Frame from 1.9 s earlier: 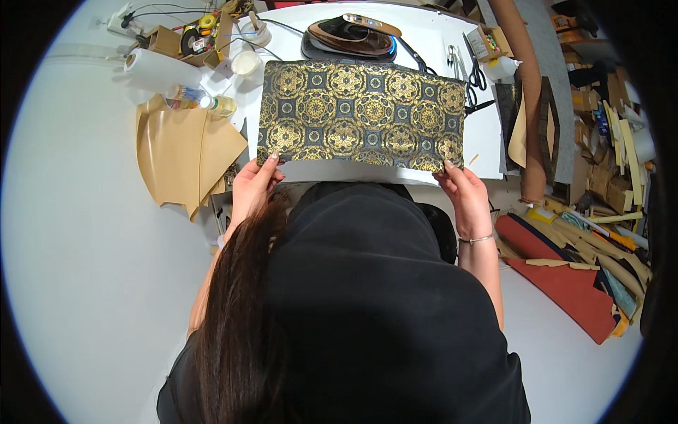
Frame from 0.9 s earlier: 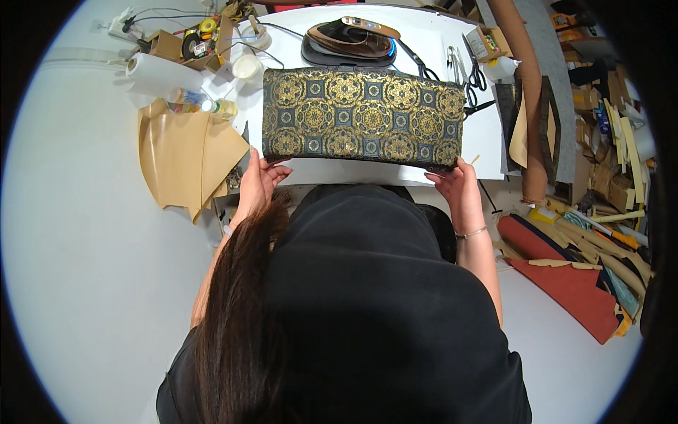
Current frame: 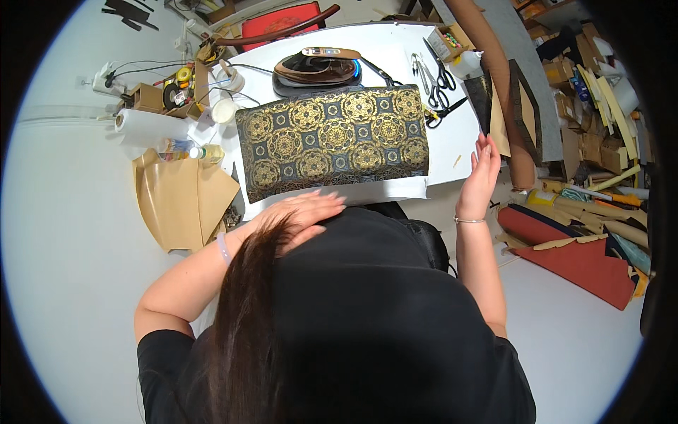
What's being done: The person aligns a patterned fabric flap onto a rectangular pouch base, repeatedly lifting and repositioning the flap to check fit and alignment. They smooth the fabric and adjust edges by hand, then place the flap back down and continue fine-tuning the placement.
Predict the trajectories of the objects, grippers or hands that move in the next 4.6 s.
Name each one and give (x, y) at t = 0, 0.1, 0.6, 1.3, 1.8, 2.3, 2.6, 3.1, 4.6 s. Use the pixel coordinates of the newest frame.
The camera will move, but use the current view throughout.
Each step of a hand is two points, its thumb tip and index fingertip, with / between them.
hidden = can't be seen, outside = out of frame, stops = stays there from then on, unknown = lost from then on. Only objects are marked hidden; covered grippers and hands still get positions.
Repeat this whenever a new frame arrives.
black and gold patterned fabric panel: (335, 139) (335, 139) (339, 134) (336, 138) (330, 136) (333, 140) (319, 140) (339, 142) (333, 139)
left hand: (316, 228)/(337, 198) (347, 193)/(364, 156) (331, 131)/(324, 98) (410, 178)/(422, 179) (361, 179)/(348, 181) (414, 161)/(424, 161) (367, 165)/(376, 161) (422, 173)/(434, 170) (367, 136)/(332, 113)
right hand: (489, 148)/(486, 136) (483, 150)/(480, 139) (466, 137)/(463, 125) (434, 122)/(425, 116) (410, 76)/(400, 88) (392, 69)/(401, 75) (351, 58)/(365, 61) (391, 56)/(399, 67) (441, 114)/(431, 114)

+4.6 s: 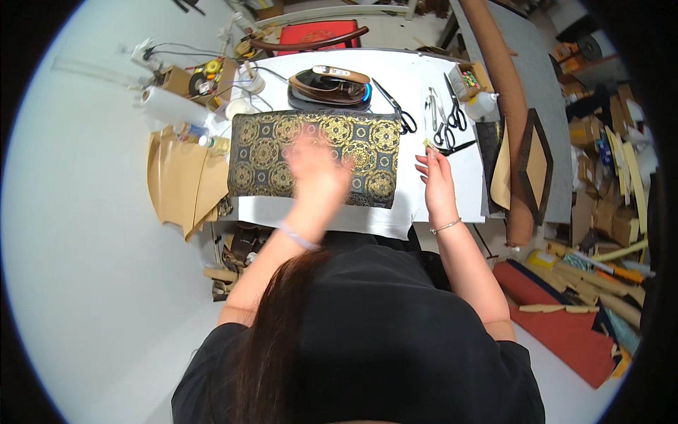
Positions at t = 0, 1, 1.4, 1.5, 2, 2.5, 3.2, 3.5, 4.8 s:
black and gold patterned fabric panel: (316, 156) (328, 154) (330, 151) (331, 151) (331, 153) (326, 153) (345, 158) (333, 145) (321, 160)
left hand: (349, 160)/(320, 132) (385, 99)/(383, 103) (381, 91)/(381, 94) (381, 91)/(381, 95) (381, 96)/(381, 101) (379, 102)/(380, 109) (350, 160)/(382, 154) (332, 209)/(369, 189) (233, 148)/(228, 129)
right hand: (432, 151)/(425, 150) (376, 208)/(372, 213) (373, 208)/(373, 219) (375, 207)/(373, 218) (376, 207)/(370, 217) (372, 202)/(366, 205) (357, 199)/(352, 199) (353, 204)/(357, 194) (454, 163)/(469, 160)

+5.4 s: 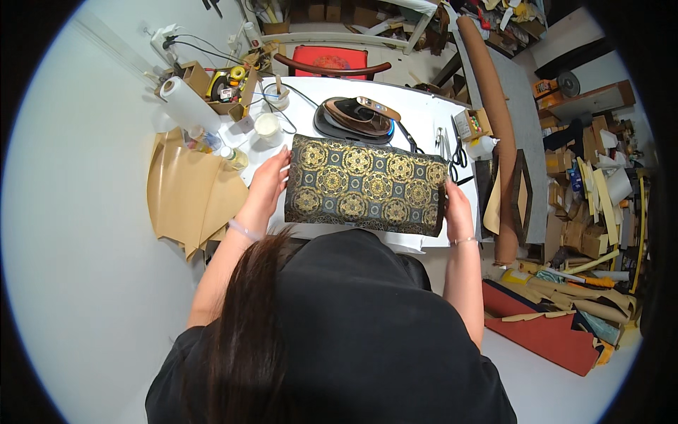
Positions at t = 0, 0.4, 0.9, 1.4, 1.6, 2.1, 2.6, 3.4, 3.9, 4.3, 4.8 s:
black and gold patterned fabric panel: (366, 185) (366, 184) (366, 192) (361, 198) (359, 200) (357, 193) (362, 186) (380, 177) (370, 187) stops
shallow box lid with patterned trim: (519, 197) (519, 197) (519, 197) (519, 197) (519, 197) (519, 197) (519, 197) (519, 197) (519, 197) (513, 193) (534, 200)
left hand: (283, 149)/(295, 154) (308, 127)/(305, 136) (308, 130)/(288, 139) (326, 146)/(322, 151) (320, 153)/(318, 156) (315, 120)/(314, 101) (313, 157)/(304, 127) (368, 178)/(381, 152) (280, 246)/(269, 227) (291, 311)/(284, 302) (307, 319)/(301, 312)
right hand: (447, 180)/(438, 180) (435, 151)/(435, 160) (433, 152)/(448, 171) (411, 157)/(411, 160) (409, 166)/(408, 169) (427, 133)/(430, 132) (438, 174)/(454, 164) (484, 249)/(488, 251) (501, 233)/(497, 235) (510, 210)/(495, 210) (532, 215)/(526, 219)

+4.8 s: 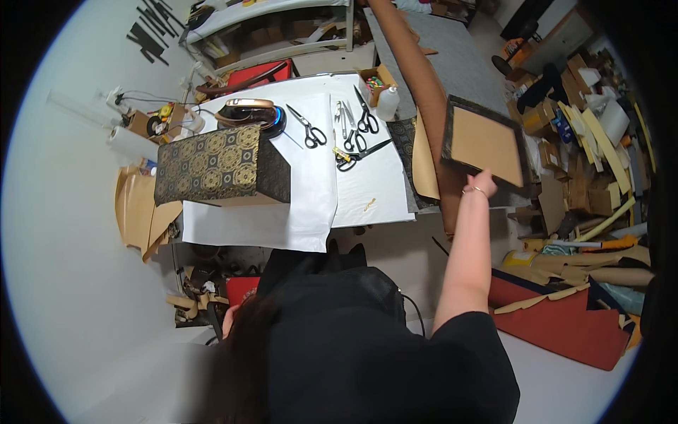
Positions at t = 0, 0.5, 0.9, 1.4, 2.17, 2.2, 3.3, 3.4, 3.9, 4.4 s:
shallow box lid with patterned trim: (485, 145) (457, 77) outside (150, 51) (219, 112) (221, 114) (226, 127) (223, 129) (217, 136) (221, 138)
left hand: (242, 311)/(239, 305) (209, 252)/(203, 237) (116, 127)/(109, 101) (89, 92)/(91, 84) (187, 122)/(194, 119) (190, 126)/(197, 124) (183, 148)/(195, 144) (182, 149)/(194, 144) (173, 151)/(190, 139) (182, 154)/(194, 148)
right hand: (488, 164)/(485, 173) (534, 83)/(540, 81) outside (222, 51)/(278, 26) (280, 110)/(284, 96) (280, 113)/(284, 100) (290, 131)/(293, 122) (288, 135)/(291, 122) (286, 139)/(287, 124) (297, 143)/(291, 134)

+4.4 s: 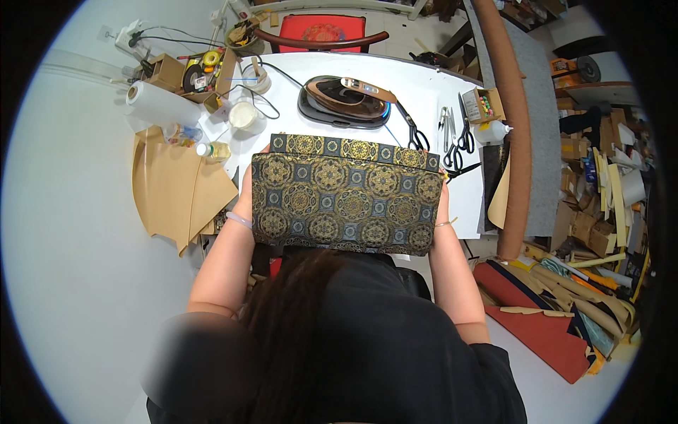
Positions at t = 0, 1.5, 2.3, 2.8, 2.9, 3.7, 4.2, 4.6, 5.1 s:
shallow box lid with patterned trim: (355, 151) (359, 150) (354, 148) (350, 149) (350, 150) (345, 147) (341, 149) (358, 152) (366, 151)
right hand: (429, 171)/(421, 156) (430, 176)/(412, 172) (423, 178)/(413, 174) (420, 179)/(411, 175) (420, 180)/(411, 175) (412, 182)/(407, 174) (415, 182)/(406, 178) (427, 188)/(414, 183) (427, 189)/(413, 185)

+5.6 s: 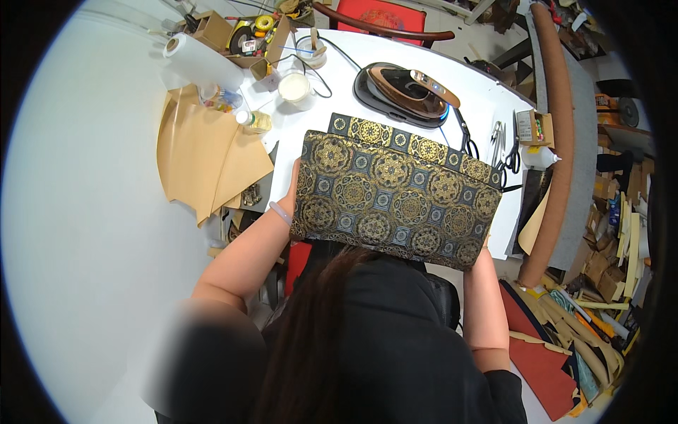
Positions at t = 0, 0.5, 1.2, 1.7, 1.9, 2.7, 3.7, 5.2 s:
black and gold patterned fabric panel: (394, 200) (394, 194) (395, 197) (385, 200) (383, 197) (370, 205) (364, 212) (391, 201)
shallow box lid with patterned trim: (417, 146) (416, 140) (415, 141) (406, 143) (404, 142) (391, 160) (383, 159) (421, 149)
left hand: (315, 153)/(348, 154) (327, 150)/(347, 149) (344, 144)/(364, 146) (341, 145)/(361, 150) (338, 145)/(358, 151) (311, 142)/(331, 152) unknown

